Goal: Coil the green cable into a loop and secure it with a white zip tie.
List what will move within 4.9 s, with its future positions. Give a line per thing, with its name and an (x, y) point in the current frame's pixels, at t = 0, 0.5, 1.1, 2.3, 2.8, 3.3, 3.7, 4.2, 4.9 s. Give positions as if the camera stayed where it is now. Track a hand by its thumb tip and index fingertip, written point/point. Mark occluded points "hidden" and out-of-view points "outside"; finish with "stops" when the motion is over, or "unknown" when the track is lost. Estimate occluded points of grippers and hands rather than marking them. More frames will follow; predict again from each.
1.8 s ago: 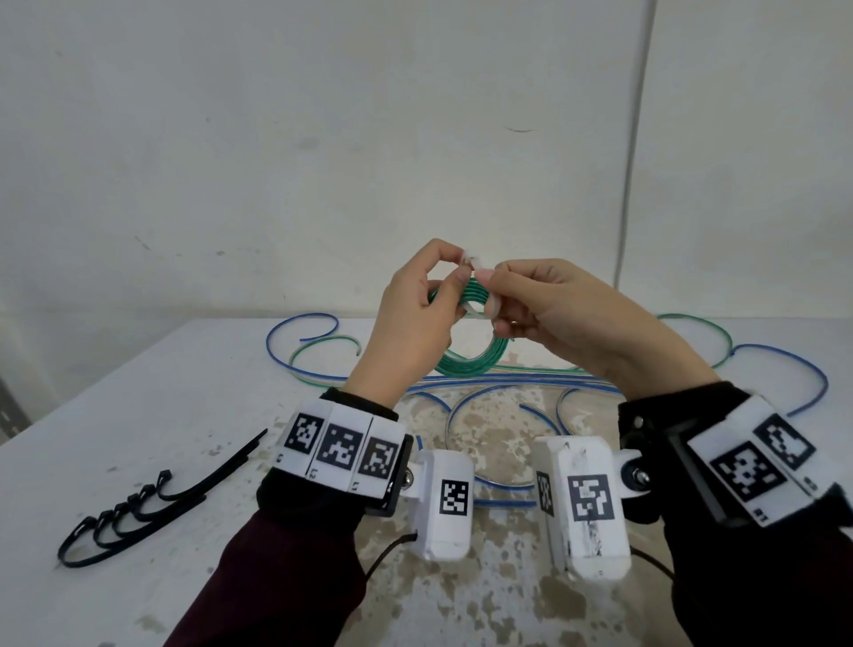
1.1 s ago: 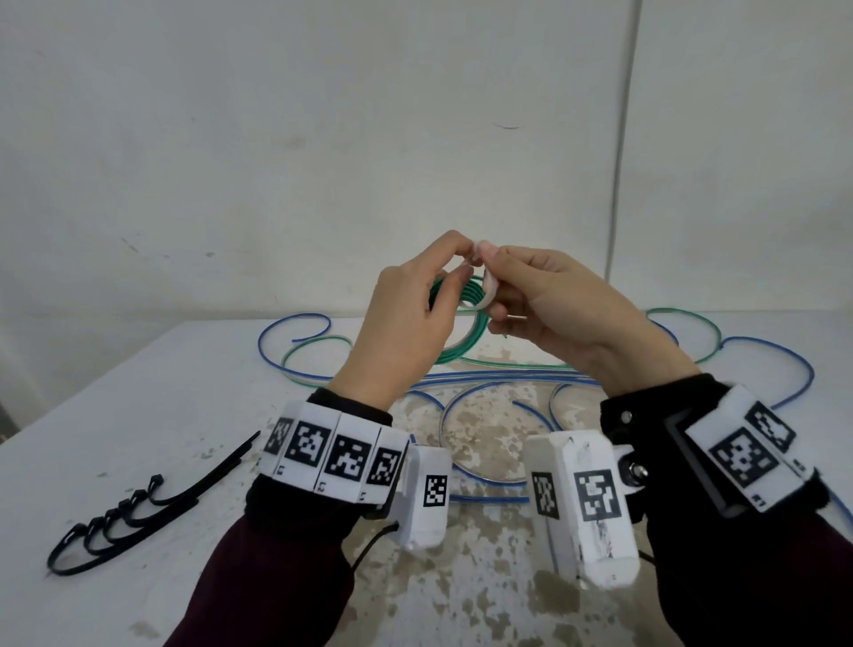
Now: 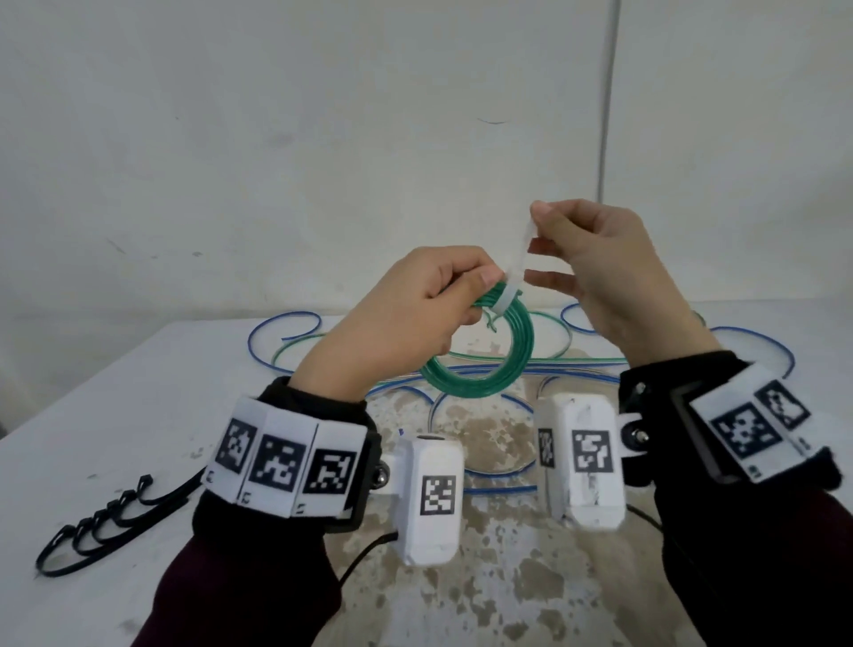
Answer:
coiled green cable: (477, 384) (468, 372) (474, 371) (481, 369) (461, 370) (449, 373) (460, 373) (478, 382) (579, 393)
white zip tie: (517, 269) (480, 272) (493, 236) (498, 256) (481, 253) (452, 237) (471, 291) (493, 273) (634, 320)
left hand: (488, 272)/(492, 312) (465, 257)/(471, 292) (499, 256)/(486, 294) (488, 286)/(494, 275) (459, 257)/(451, 300) (445, 261)/(446, 299) (475, 255)/(485, 287) (487, 255)/(484, 300) (587, 319)/(600, 313)
right hand: (530, 203)/(524, 221) (474, 240)/(493, 251) (477, 230)/(497, 246) (484, 240)/(487, 233) (473, 241)/(484, 236) (449, 247)/(462, 240) (471, 236)/(484, 250) (485, 246)/(510, 259) (621, 326)/(612, 321)

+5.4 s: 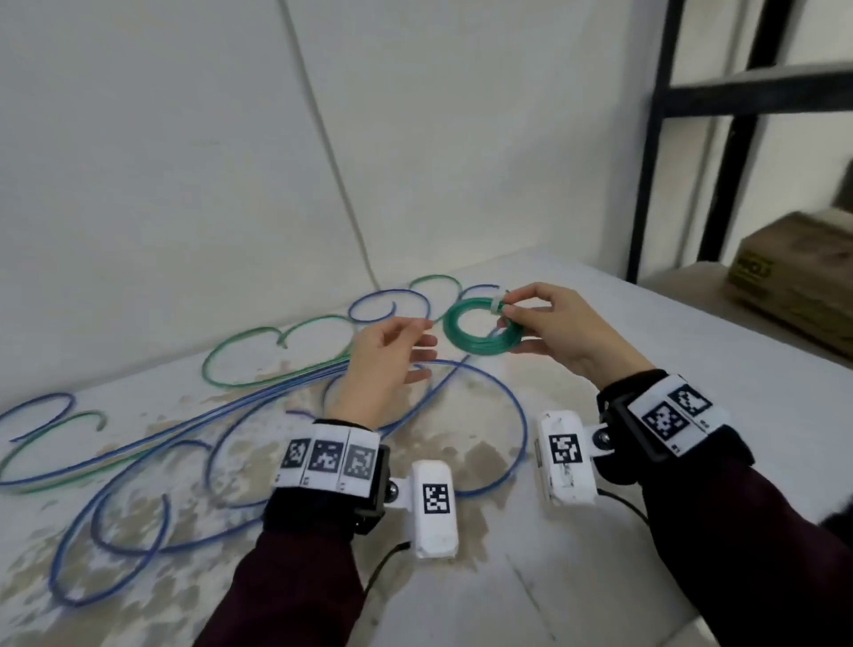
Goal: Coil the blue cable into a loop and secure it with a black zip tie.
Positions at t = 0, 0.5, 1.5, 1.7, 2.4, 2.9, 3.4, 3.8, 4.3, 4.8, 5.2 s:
coiled green cable: (482, 341) (597, 332) (598, 325) stops
white zip tie: (496, 306) (618, 306) (637, 286) (637, 286) hidden hidden hidden hidden hidden hidden hidden
blue cable: (420, 404) (420, 404) (477, 342) (480, 315) (253, 251) (180, 264) (143, 238) (135, 223) (201, 325) (169, 306) (168, 295)
left hand: (420, 320)/(435, 325) (448, 341)/(462, 340) (436, 346)/(453, 358) (402, 313)/(419, 319) (233, 281)/(247, 293) (191, 298)/(195, 314) (182, 255)/(195, 261) (198, 251)/(201, 260) (216, 259)/(226, 295) (184, 252)/(179, 292) (166, 254)/(170, 296)
right hand: (502, 307)/(504, 304) (621, 309)/(619, 307) (489, 320)/(489, 318) (478, 280)/(470, 279) (271, 262)/(259, 201) (231, 257)/(267, 288) (246, 199)/(237, 244) (263, 189)/(223, 224) (227, 245)/(225, 259) (226, 255)/(217, 303) (221, 238)/(227, 273)

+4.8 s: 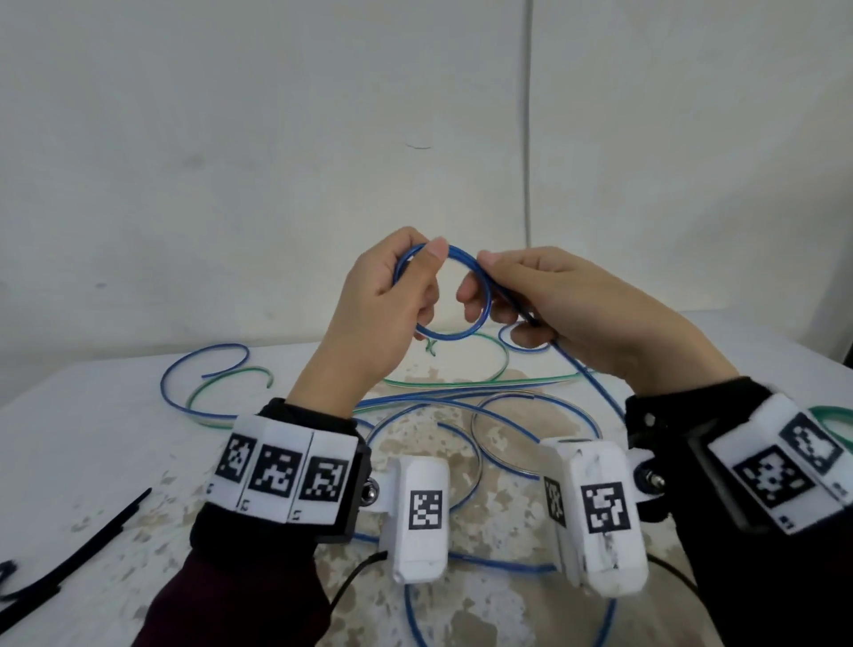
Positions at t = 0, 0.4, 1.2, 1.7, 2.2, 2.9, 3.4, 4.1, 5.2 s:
blue cable: (445, 293) (457, 284) (445, 271) (468, 309) (461, 294) (446, 285) (445, 280) (452, 308) (454, 308)
left hand: (438, 241)/(427, 280) (434, 240)/(423, 283) (411, 228)/(422, 278) (452, 254)/(459, 299) (437, 246)/(446, 289) (422, 231)/(425, 279) (409, 235)/(419, 272) (431, 251)/(428, 294) (434, 239)/(435, 297)
right hand: (474, 252)/(456, 300) (480, 234)/(486, 271) (469, 243)/(456, 280) (470, 249)/(473, 295) (474, 246)/(470, 292) (468, 241)/(449, 284) (476, 239)/(458, 281) (459, 249)/(446, 291) (464, 248)/(463, 297)

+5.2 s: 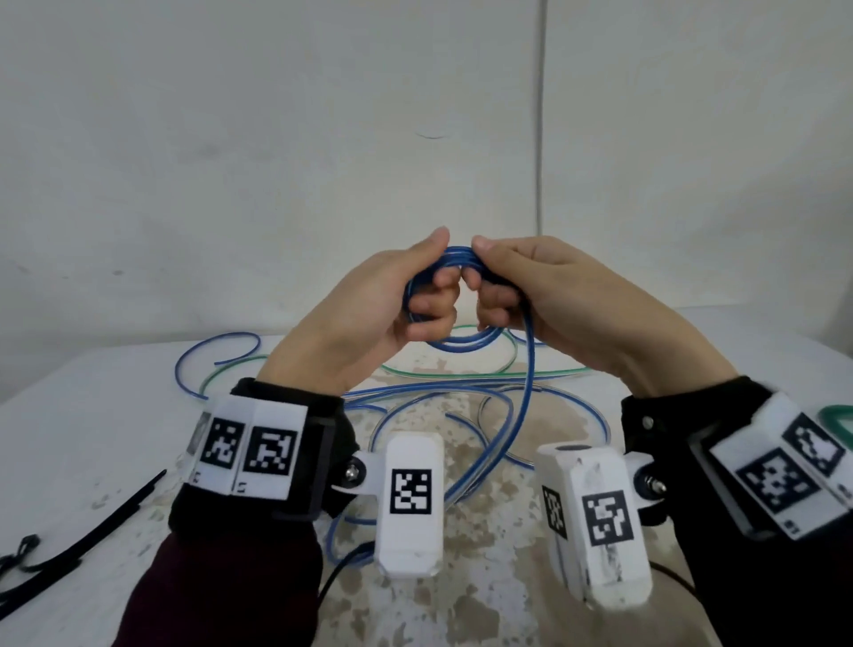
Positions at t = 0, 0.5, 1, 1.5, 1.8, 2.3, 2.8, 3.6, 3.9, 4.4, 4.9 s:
blue cable: (462, 299) (464, 302) (385, 216) (368, 213) (366, 215) (428, 285) (445, 285) (476, 269) (482, 262) (478, 300) (467, 302)
left hand: (444, 229)/(443, 287) (452, 232)/(449, 290) (344, 143)/(322, 199) (313, 136)/(287, 200) (310, 141)/(294, 204) (420, 221)/(389, 271) (432, 214)/(399, 264) (457, 257)/(476, 268) (464, 258)/(476, 253) (472, 243)/(480, 282) (447, 238)/(459, 283)
right hand: (473, 238)/(471, 287) (468, 228)/(471, 283) (445, 312)/(443, 327) (551, 235)/(548, 277) (621, 177)/(605, 182) (513, 306)/(494, 299) (472, 218)/(452, 296) (494, 205)/(494, 248) (501, 199)/(497, 243) (486, 224)/(490, 270) (476, 235)/(453, 280)

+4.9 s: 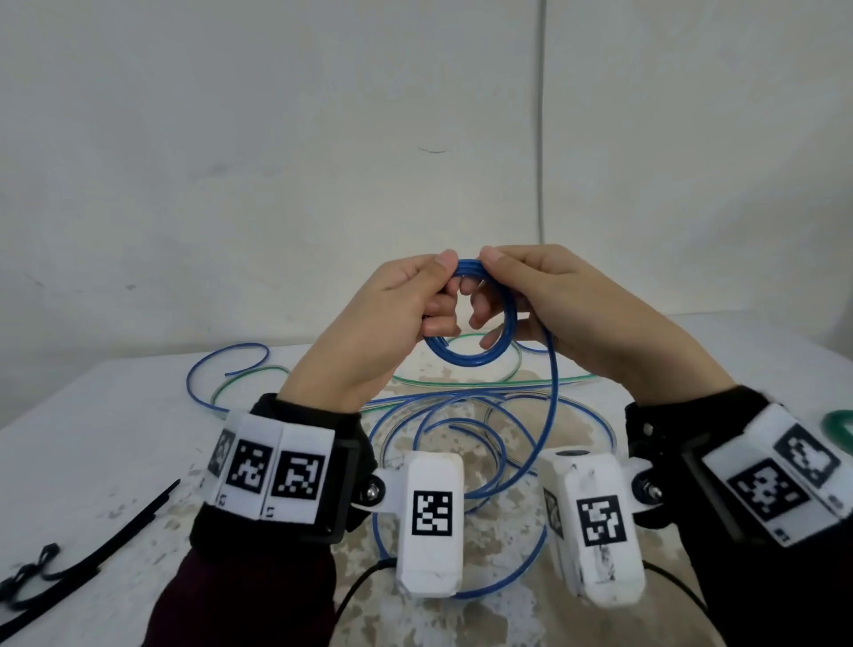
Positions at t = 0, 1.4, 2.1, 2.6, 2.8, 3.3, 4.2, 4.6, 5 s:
blue cable: (472, 313) (479, 248) (481, 264) (467, 295) (459, 312) (449, 269) (466, 316) (461, 324) (445, 298)
left hand: (452, 253)/(464, 296) (469, 276)/(471, 267) (471, 293)/(473, 289) (448, 273)/(460, 295) (446, 268)/(458, 303) (415, 221)/(426, 263) (452, 262)/(438, 308) (451, 275)/(446, 311) (432, 253)/(430, 290)
right hand: (479, 249)/(458, 292) (523, 201)/(505, 247) (517, 215)/(501, 257) (488, 238)/(481, 279) (471, 252)/(469, 297) (490, 233)/(460, 273) (468, 247)/(481, 301) (464, 254)/(471, 300) (476, 245)/(450, 293)

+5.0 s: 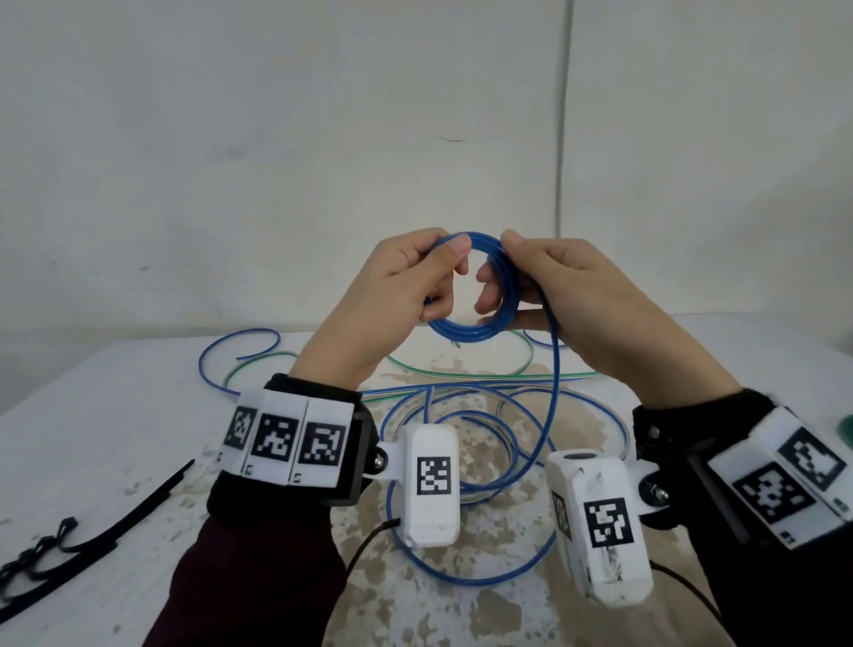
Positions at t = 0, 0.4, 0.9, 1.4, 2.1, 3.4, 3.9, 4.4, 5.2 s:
blue cable: (471, 287) (498, 300) (494, 307) (502, 289) (509, 312) (486, 283) (489, 315) (473, 309) (490, 344)
left hand: (459, 241)/(456, 278) (481, 256)/(492, 277) (499, 272)/(505, 259) (502, 271)/(499, 251) (491, 275)/(497, 292) (465, 249)/(459, 267) (477, 279)/(490, 307) (465, 263)/(469, 301) (492, 271)/(482, 314)
right hand: (503, 234)/(475, 281) (507, 235)/(506, 287) (508, 240)/(506, 264) (512, 235)/(521, 284) (507, 252)/(512, 298) (510, 245)/(495, 279) (492, 259)/(492, 304) (490, 254)/(476, 293) (485, 268)/(485, 293)

